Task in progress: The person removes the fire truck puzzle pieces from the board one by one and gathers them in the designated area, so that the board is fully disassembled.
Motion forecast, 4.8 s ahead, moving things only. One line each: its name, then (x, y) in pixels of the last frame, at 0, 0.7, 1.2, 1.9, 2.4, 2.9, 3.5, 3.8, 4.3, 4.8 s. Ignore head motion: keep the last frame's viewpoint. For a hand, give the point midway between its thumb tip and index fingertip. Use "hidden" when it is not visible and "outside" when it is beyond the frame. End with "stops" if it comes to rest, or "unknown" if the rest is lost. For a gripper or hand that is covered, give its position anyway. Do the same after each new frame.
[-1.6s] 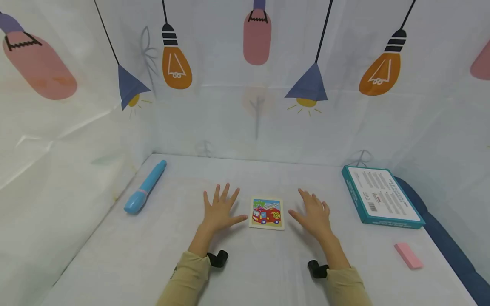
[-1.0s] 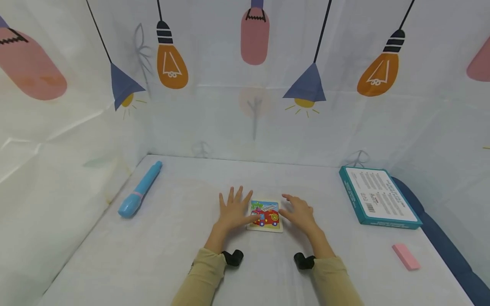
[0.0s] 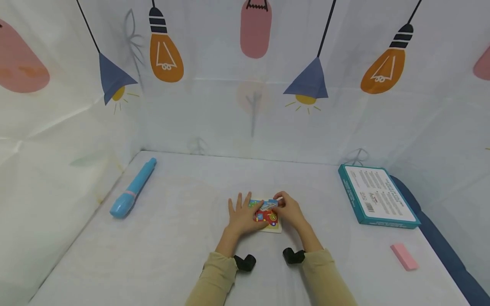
puzzle piece with sky and ladder tip: (273, 203) (306, 203) (326, 206) (340, 210) stops
right hand: (275, 205) (310, 204) (332, 208) (347, 215) (340, 210) (306, 202) (282, 202) (271, 207) (268, 209) (270, 203)

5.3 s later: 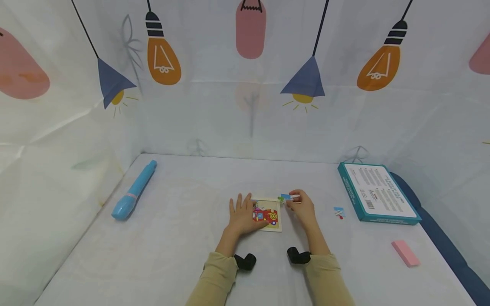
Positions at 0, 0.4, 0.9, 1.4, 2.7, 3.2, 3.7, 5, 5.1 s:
puzzle piece with sky and green tab: (285, 198) (300, 200) (313, 205) (324, 209) hidden (326, 211) stops
puzzle piece with green tree: (256, 204) (256, 204) (256, 204) (256, 204) (256, 204) (256, 204) (256, 204) (268, 198) (273, 198)
right hand: (290, 199) (306, 202) (320, 207) (332, 212) (324, 206) (294, 201) (269, 204) (271, 199) (277, 199)

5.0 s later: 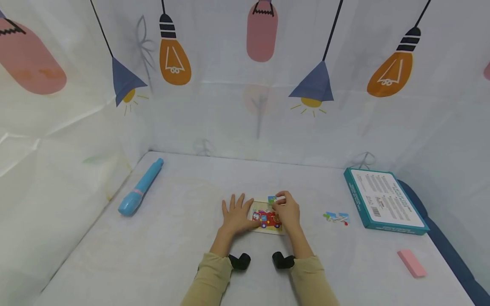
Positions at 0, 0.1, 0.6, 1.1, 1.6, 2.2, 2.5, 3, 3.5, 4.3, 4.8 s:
puzzle piece with green tree: (273, 201) (278, 201) (299, 206) (314, 211) (320, 213) stops
red puzzle piece with yellow hose reel: (276, 218) (276, 218) (276, 218) (276, 218) (276, 218) (276, 218) (276, 218) (276, 218) (276, 218) (276, 216) (283, 209)
right hand: (276, 202) (281, 202) (304, 207) (320, 214) (328, 216) (323, 210) (313, 208) (294, 208) (279, 219) (281, 219) (289, 212)

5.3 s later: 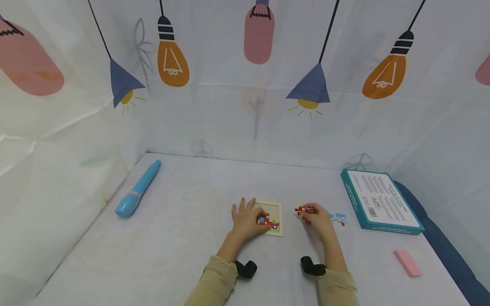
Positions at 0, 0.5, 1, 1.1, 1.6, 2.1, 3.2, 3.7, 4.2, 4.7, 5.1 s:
red puzzle piece with yellow hose reel: (301, 211) (318, 218) (335, 226) (336, 227) (342, 230) stops
left hand: (268, 225) (268, 223) (268, 223) (268, 223) (267, 222) (266, 221) (259, 215) (255, 212) (256, 212) (257, 218) (257, 220)
right hand: (306, 213) (325, 219) (343, 228) (345, 230) (351, 235) (345, 227) (285, 209) (268, 217) (265, 220) (266, 216) (266, 215)

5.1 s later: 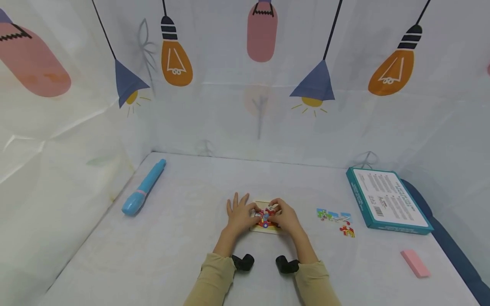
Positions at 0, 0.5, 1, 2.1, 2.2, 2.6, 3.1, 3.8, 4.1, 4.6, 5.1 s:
red puzzle piece with blue window: (269, 214) (282, 210) (302, 212) (334, 225) (333, 225) hidden hidden (334, 230) stops
puzzle piece with fire truck face: (257, 214) (257, 214) (257, 214) (257, 214) (257, 214) (257, 214) (257, 214) (257, 214) (257, 214) (260, 213) (272, 208)
right hand: (270, 214) (284, 208) (305, 210) (339, 227) (339, 228) (332, 221) (312, 214) (283, 208) (268, 213) (260, 217) (275, 210)

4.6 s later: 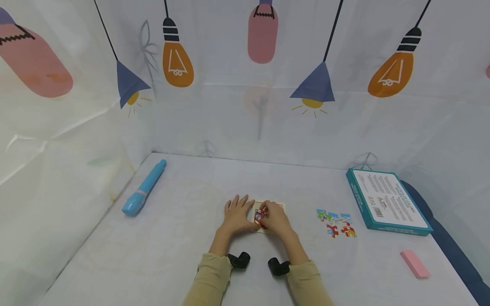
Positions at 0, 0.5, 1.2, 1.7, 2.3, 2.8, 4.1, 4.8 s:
puzzle piece with fire truck face: (260, 213) (273, 209) (307, 218) (319, 222) (318, 224) hidden (319, 224) (319, 224)
puzzle piece with rear wheel: (279, 226) (279, 226) (279, 226) (279, 226) (279, 226) (279, 226) (280, 223) (310, 222)
right hand: (261, 218) (275, 211) (311, 220) (324, 224) (323, 224) (306, 217) (279, 227) (314, 223)

